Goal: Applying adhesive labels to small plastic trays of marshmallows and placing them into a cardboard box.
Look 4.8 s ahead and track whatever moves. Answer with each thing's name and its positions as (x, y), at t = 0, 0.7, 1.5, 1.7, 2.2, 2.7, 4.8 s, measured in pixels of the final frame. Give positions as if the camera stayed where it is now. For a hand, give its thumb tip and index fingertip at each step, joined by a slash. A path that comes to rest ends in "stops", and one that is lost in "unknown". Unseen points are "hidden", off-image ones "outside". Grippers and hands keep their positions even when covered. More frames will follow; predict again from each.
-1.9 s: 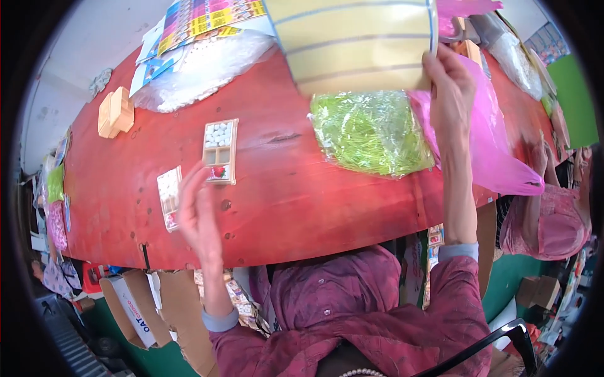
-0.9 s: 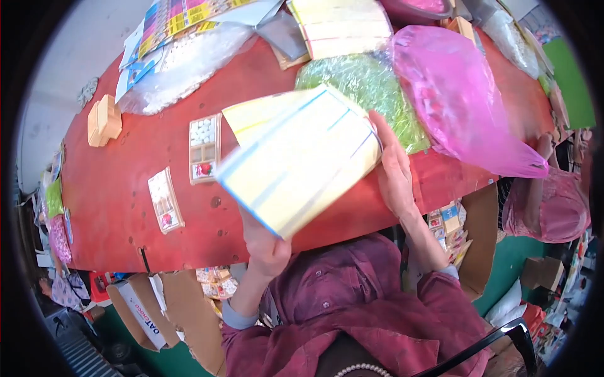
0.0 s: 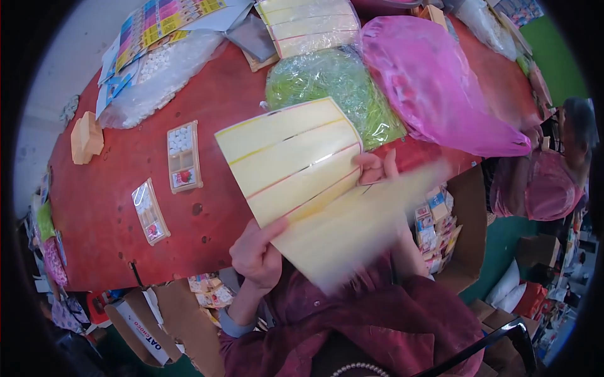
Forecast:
empty yellow label backing sheets: (316, 188) (372, 219) hidden hidden hidden hidden hidden
stack of purple and blue label sheets with yellow backing: (310, 23) (310, 23) (310, 23) (310, 23) (310, 23) (308, 20) (269, 114)
left hand: (279, 227)/(284, 221) (302, 255)/(291, 226) (295, 234)/(296, 219) (296, 234)/(297, 219) (291, 214)/(296, 204) (262, 33)/(267, 41) (201, 150)/(204, 142)
right hand: (393, 149)/(355, 154) (413, 233)/(408, 214) (377, 206)/(377, 198) (383, 219)/(384, 211) (395, 244)/(391, 238) (359, 19)/(365, 16) (335, 156)/(327, 102)

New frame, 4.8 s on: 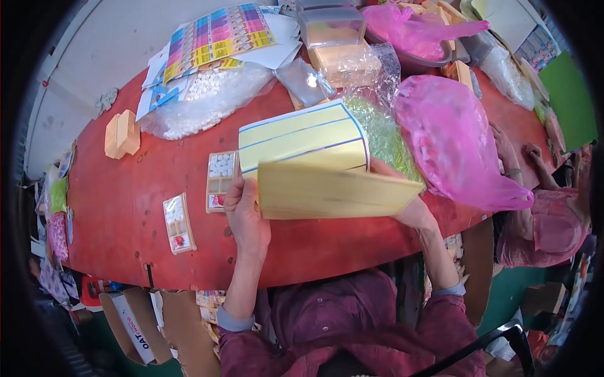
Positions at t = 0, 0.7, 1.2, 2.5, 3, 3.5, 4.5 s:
stack of purple and blue label sheets with yellow backing: (311, 162) (367, 245) (342, 247) (333, 237) (349, 208) (362, 182) (374, 140)
blue adhesive label strip: hidden (379, 278) (354, 284) (330, 272) (340, 244) (353, 221) (371, 172)
left hand: (247, 182)/(251, 176) (300, 239)/(313, 242) (292, 245)/(301, 246) (295, 228)/(294, 217) (299, 232)/(305, 223) (305, 208)/(315, 208) (329, 170)/(338, 164)
right hand: (362, 205)/(361, 157) (374, 189)/(367, 176) (368, 192)/(363, 184) (381, 201)/(374, 196) (403, 182)/(395, 179) (423, 155)/(413, 151) (344, 176)/(343, 160)

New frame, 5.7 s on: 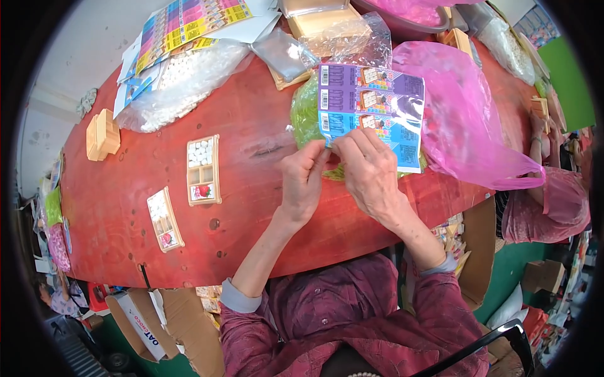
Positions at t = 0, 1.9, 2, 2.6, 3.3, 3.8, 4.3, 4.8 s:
stack of purple and blue label sheets with yellow backing: (371, 115) (354, 43) (354, 43) (344, 76) stops
blue adhesive label strip: (373, 153) (489, 192) (488, 191) (477, 215) (402, 203) (304, 214) (276, 235) (273, 238)
small beige marshmallow tray: (203, 171) (203, 171) (203, 171) (203, 171) (275, 215) stops
left hand: (328, 151)/(333, 148) (298, 48)/(306, 52) (301, 49)/(309, 55) (196, 163)/(182, 151) (288, 227)/(258, 205) (220, 287)/(269, 237) (234, 252)/(252, 231) (259, 237)/(255, 232)
right hand: (346, 154)/(342, 149) (528, 176)/(528, 168) (525, 175)/(525, 167) (509, 168)/(512, 165) (421, 144)/(411, 144) (278, 267)/(272, 249) (333, 219)/(333, 202) (309, 235)/(315, 231)

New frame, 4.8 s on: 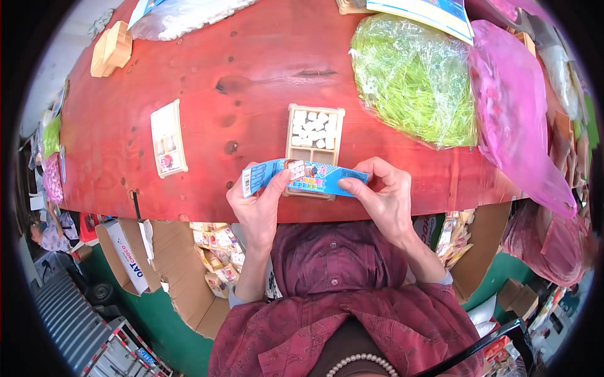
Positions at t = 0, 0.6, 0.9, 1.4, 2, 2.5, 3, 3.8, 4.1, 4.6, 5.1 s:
blue adhesive label strip: (304, 176) (308, 163) (310, 161) (306, 170) (282, 221) (282, 237) (278, 229) (264, 251) (363, 228) (359, 257) (364, 257)
small beige marshmallow tray: (313, 151) (313, 151) (313, 151) (309, 158) (276, 210) (274, 223) (268, 213) (328, 216) (373, 251) (381, 266) (381, 266)
left hand: (286, 172)/(283, 165) (289, 158)/(284, 159) (290, 155)/(285, 157) (286, 168)/(277, 171) (267, 233)/(270, 218) (274, 243)/(269, 220) (267, 241)/(261, 217) (310, 257)/(304, 229) (348, 277)/(340, 259) (358, 266)/(341, 265) (364, 262)/(348, 268)
right hand: (346, 182)/(354, 179) (339, 163)/(353, 164) (339, 161)/(354, 161) (336, 167)/(351, 167) (306, 209)/(321, 203) (305, 227)/(311, 225) (331, 208)/(339, 198) (336, 229)/(327, 209) (385, 231)/(372, 229) (390, 243)/(371, 245) (384, 244)/(368, 244)

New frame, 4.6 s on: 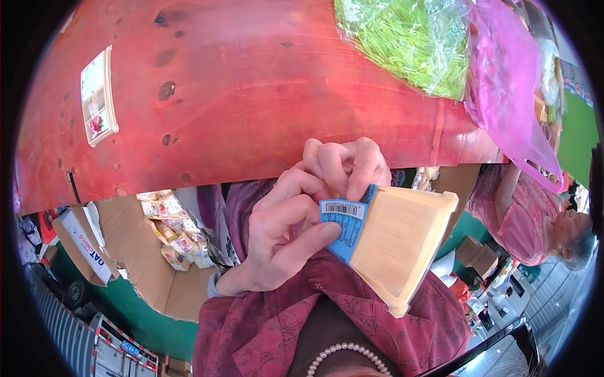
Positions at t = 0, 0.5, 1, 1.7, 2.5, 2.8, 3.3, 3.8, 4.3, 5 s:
blue adhesive label strip: (344, 226) (352, 226) (350, 225) (357, 230) (313, 190) (283, 178) (172, 258) (211, 259) (193, 246) (193, 246)
small beige marshmallow tray: (382, 240) (386, 241) (381, 242) (387, 237) (351, 141) (276, 155) (166, 259) (206, 254) (190, 241) (190, 241)
left hand: (340, 236)/(316, 235) (348, 231)/(326, 239) (347, 233)/(324, 233) (348, 227)/(343, 229) (349, 213)/(313, 163) (265, 178)/(268, 153) (165, 271)/(161, 260) (205, 260)/(204, 256) (198, 251)/(203, 250) (185, 250)/(173, 266)
right hand: (381, 205)/(357, 209) (373, 206)/(352, 206) (370, 200)/(354, 210) (359, 217)/(344, 218) (330, 156)/(306, 142) (296, 175)/(289, 142) (272, 172)/(262, 150) (275, 164)/(265, 146) (278, 156)/(269, 137) (284, 145)/(280, 126)

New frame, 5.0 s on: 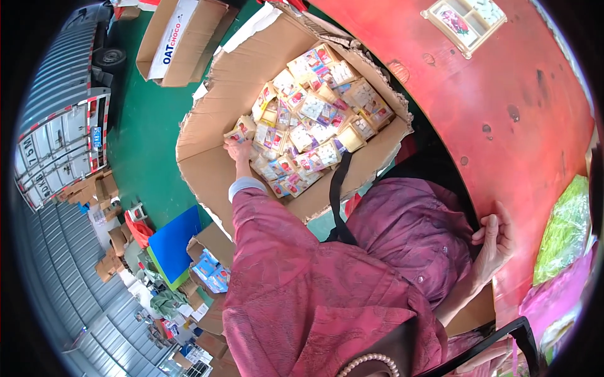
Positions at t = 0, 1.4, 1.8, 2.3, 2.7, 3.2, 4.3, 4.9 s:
stack of purple and blue label sheets with yellow backing: hidden hidden hidden hidden hidden (568, 178) (531, 178) (524, 201)
small beige marshmallow tray: (464, 21) (464, 21) (464, 21) (458, 10) (465, 15) (490, 57) (517, 64) (522, 68)
left hand: (252, 140)/(226, 138) (232, 139)/(229, 141) (217, 45)/(210, 37) (476, 22)/outside (483, 33)/outside (508, 80)/(501, 39) (521, 86)/(522, 54) (522, 147)/(524, 139)
right hand: (493, 216)/(498, 203) (484, 220)/(488, 208) (548, 245)/(554, 237) unknown

